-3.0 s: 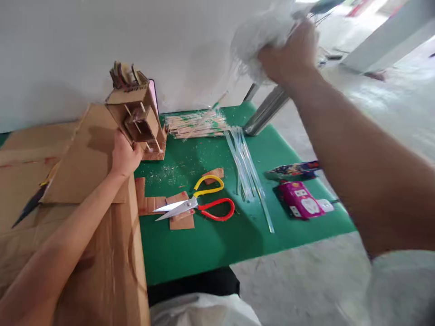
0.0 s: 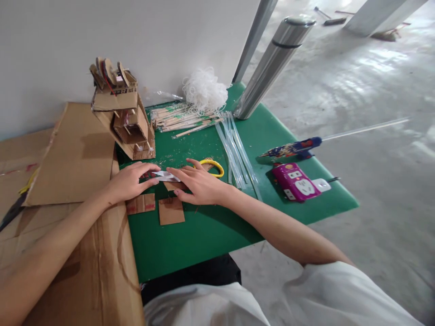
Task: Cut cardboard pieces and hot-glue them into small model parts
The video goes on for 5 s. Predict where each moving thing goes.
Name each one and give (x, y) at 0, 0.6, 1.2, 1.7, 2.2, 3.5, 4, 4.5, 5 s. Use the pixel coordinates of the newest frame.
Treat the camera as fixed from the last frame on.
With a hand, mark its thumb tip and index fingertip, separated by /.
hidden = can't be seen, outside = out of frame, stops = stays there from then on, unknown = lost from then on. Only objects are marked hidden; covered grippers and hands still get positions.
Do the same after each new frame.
ribbed rectangular cardboard piece: (175, 185) (179, 182) (169, 194) (169, 196) (170, 196) (170, 195) (150, 184) (164, 261) (164, 261)
blue hot glue gun: (292, 150) (292, 150) (292, 150) (292, 150) (292, 150) (276, 183) (235, 191) (206, 192) (189, 193)
left hand: (159, 180)/(160, 170) (155, 176)/(158, 169) (162, 199)/(155, 202) (163, 202)/(159, 200) (164, 203)/(159, 201) (164, 202)/(163, 196) (143, 196)/(147, 188) (174, 249)/(178, 225) (173, 244)/(177, 217)
right hand: (175, 192)/(164, 171) (184, 187)/(178, 186) (211, 184)/(206, 184) unknown

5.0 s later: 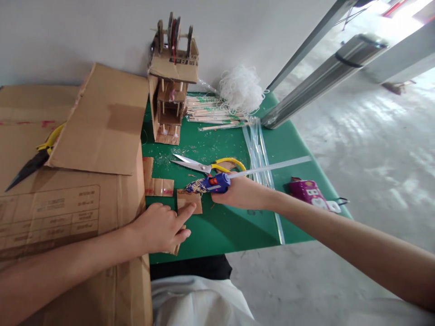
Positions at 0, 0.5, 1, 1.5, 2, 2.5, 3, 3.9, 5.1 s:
ribbed rectangular cardboard piece: (173, 246) (173, 246) (174, 246) (182, 223) (195, 210) (193, 211) (193, 214) (174, 200) (95, 180)
blue hot glue gun: (211, 185) (209, 183) (221, 174) (249, 166) (247, 171) (244, 171) (253, 166) (258, 167) (224, 191)
tiny wooden stick scrap: hidden hidden hidden hidden hidden hidden (204, 176) (196, 177) (134, 155)
left hand: (187, 231)/(193, 206) (188, 231)/(194, 206) (188, 231)/(195, 207) (201, 196)/(197, 197) (214, 183)/(206, 179) (208, 181)/(201, 184) (211, 188)/(204, 191) (196, 182)/(190, 183) (133, 159)/(122, 157)
right hand: (215, 195)/(223, 194) (214, 194)/(221, 191) (217, 196)/(228, 194) (238, 186)/(240, 190) (235, 190)/(239, 195) (231, 190)/(238, 196) (238, 183)/(242, 186) (241, 183)/(244, 185) (219, 209)/(221, 204)

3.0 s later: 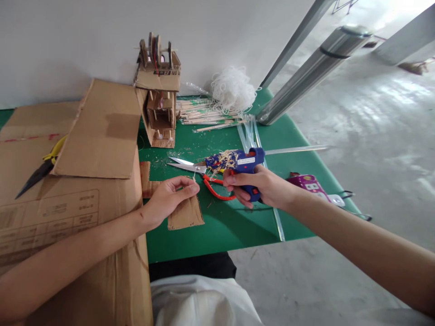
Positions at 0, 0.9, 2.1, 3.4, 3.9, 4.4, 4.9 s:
ribbed rectangular cardboard piece: (185, 213) (168, 200) (94, 186) (86, 218) (118, 199) (131, 198) (149, 203)
blue hot glue gun: (238, 165) (244, 165) (217, 190) (264, 168) (215, 192) (209, 193) (216, 194)
tiny wooden stick scrap: (194, 177) (188, 178) (129, 161) hidden hidden (159, 171) (180, 180)
left hand: (200, 188)/(196, 191) (188, 183)/(183, 184) (127, 165)/(119, 164) (120, 198)/(114, 201) (141, 177)/(135, 173) (155, 176)/(148, 175) (179, 184)/(169, 185)
right hand: (224, 182)/(230, 185) (227, 182)/(232, 184) (211, 207)/(215, 203) (244, 178)/(249, 185) (210, 209)/(214, 202) (210, 200)/(222, 201) (215, 192)/(217, 196)

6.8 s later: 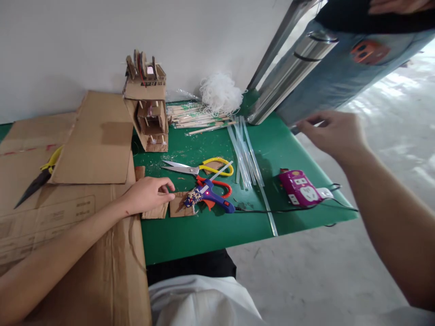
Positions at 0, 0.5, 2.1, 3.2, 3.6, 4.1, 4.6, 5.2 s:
ribbed rectangular cardboard piece: (155, 209) (156, 210) (156, 210) (156, 210) (156, 213) (154, 216) (151, 219) (152, 220)
blue hot glue gun: (205, 194) (205, 194) (205, 194) (201, 194) (201, 195) (209, 185) (200, 182) (199, 180)
left hand: (175, 195)/(173, 193) (175, 196)/(172, 194) (174, 196)/(172, 196) (173, 194)/(173, 197) (169, 197)/(173, 193) (167, 200)/(171, 194) (175, 222)/(175, 191) (175, 221)/(173, 192)
right hand: (299, 126)/(302, 128) (294, 129)/(296, 131) (302, 125)/(304, 127) (215, 194)/(219, 193) (206, 209)/(213, 197) (212, 198)/(222, 184) (205, 191)/(216, 184) (206, 189)/(214, 182)

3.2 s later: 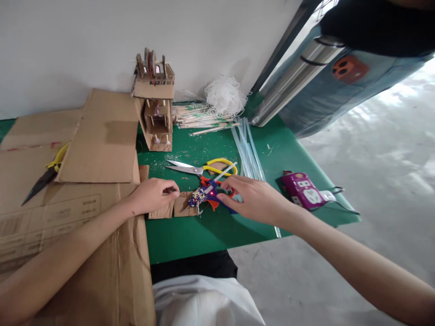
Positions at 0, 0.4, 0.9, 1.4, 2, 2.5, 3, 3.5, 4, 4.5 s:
ribbed rectangular cardboard piece: (161, 209) (160, 212) (158, 215) (155, 218) (156, 219) (158, 220) (159, 221) (160, 220) (160, 218) (163, 220)
blue hot glue gun: (209, 194) (209, 194) (219, 183) (210, 180) (208, 179) (220, 177) (221, 176) (219, 178) stops
left hand: (178, 193)/(178, 196) (174, 196)/(177, 192) (171, 199)/(176, 193) (180, 222)/(179, 191) (180, 221)/(177, 192) (183, 216)/(183, 207) (180, 213)/(186, 212) (181, 212)/(184, 216) (182, 209)/(184, 210) (183, 206)/(182, 210)
right hand: (221, 194)/(224, 193) (211, 209)/(218, 198) (218, 198)/(227, 185) (210, 191)/(221, 184) (211, 189)/(219, 182) (216, 191)/(227, 180) (217, 189)/(232, 184) (215, 192)/(231, 185) stops

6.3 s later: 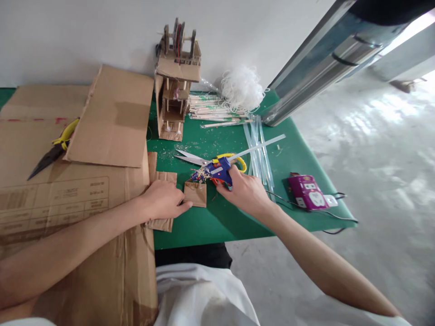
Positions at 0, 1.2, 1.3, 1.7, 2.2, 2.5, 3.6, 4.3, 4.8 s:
blue hot glue gun: (215, 172) (214, 173) (215, 173) (216, 172) (217, 172) (218, 172) (227, 173) (230, 175) (232, 175)
right hand: (220, 182)/(225, 176) (220, 183)/(224, 176) (221, 183)/(225, 175) (222, 183)/(228, 178) (224, 182)/(229, 178) (225, 182)/(230, 179) (232, 184)/(238, 180) (236, 185)/(242, 182) (239, 186)/(244, 181)

